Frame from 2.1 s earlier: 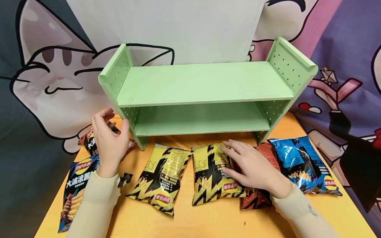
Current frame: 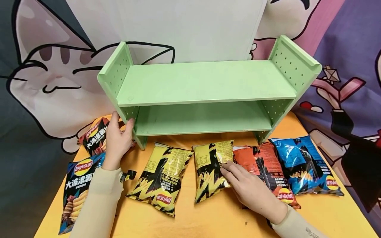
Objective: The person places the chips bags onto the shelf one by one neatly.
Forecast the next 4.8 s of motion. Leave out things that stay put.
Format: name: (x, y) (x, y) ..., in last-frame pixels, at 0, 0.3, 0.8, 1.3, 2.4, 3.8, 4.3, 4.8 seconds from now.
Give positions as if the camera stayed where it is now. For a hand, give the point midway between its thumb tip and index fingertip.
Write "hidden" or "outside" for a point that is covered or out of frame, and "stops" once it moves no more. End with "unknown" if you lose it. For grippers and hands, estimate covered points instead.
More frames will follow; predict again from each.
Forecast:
yellow and black Lay's chips bag: (215, 171) (215, 169) (215, 166) (219, 165) (218, 175) (212, 174) stops
right hand: (224, 175) (227, 174) (230, 169) (232, 160) (226, 151) (230, 150) (226, 159) (223, 161)

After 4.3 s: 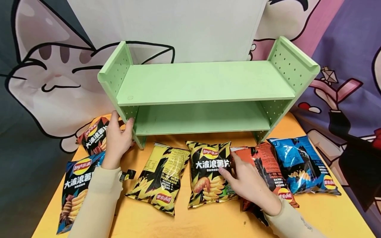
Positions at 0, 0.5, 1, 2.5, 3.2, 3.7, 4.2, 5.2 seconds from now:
yellow and black Lay's chips bag: (211, 174) (210, 173) (209, 173) (208, 174) (212, 176) (224, 168) (247, 129) (261, 62)
right hand: (225, 159) (222, 160) (221, 162) (219, 172) (226, 172) (243, 162) (272, 121) (284, 47)

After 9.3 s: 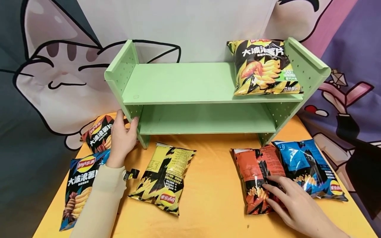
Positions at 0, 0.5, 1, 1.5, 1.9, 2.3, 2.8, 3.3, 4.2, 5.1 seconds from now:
red and black Lay's chips bag: (263, 180) (262, 179) (260, 177) (253, 172) (246, 167) (243, 168) (237, 163) (230, 161) (220, 176) (218, 177)
right hand: (264, 195) (263, 203) (269, 197) (260, 193) (255, 183) (257, 172) (254, 158) (252, 147) (229, 148) (228, 150)

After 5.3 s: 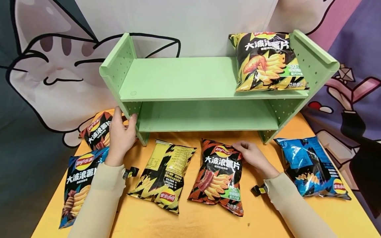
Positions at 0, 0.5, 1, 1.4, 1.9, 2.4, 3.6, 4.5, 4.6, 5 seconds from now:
right hand: (233, 146) (237, 143) (246, 149) (240, 163) (229, 165) stops

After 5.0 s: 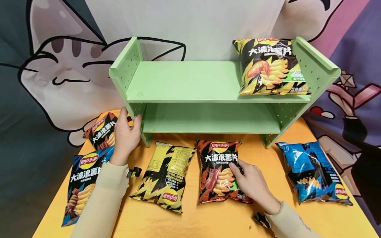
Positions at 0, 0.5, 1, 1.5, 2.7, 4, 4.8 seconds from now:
red and black Lay's chips bag: (220, 172) (221, 173) (221, 174) (219, 172) (215, 110) (212, 65) (217, 69)
right hand: (230, 166) (232, 169) (232, 169) (232, 168) (234, 101) (225, 49) (235, 59)

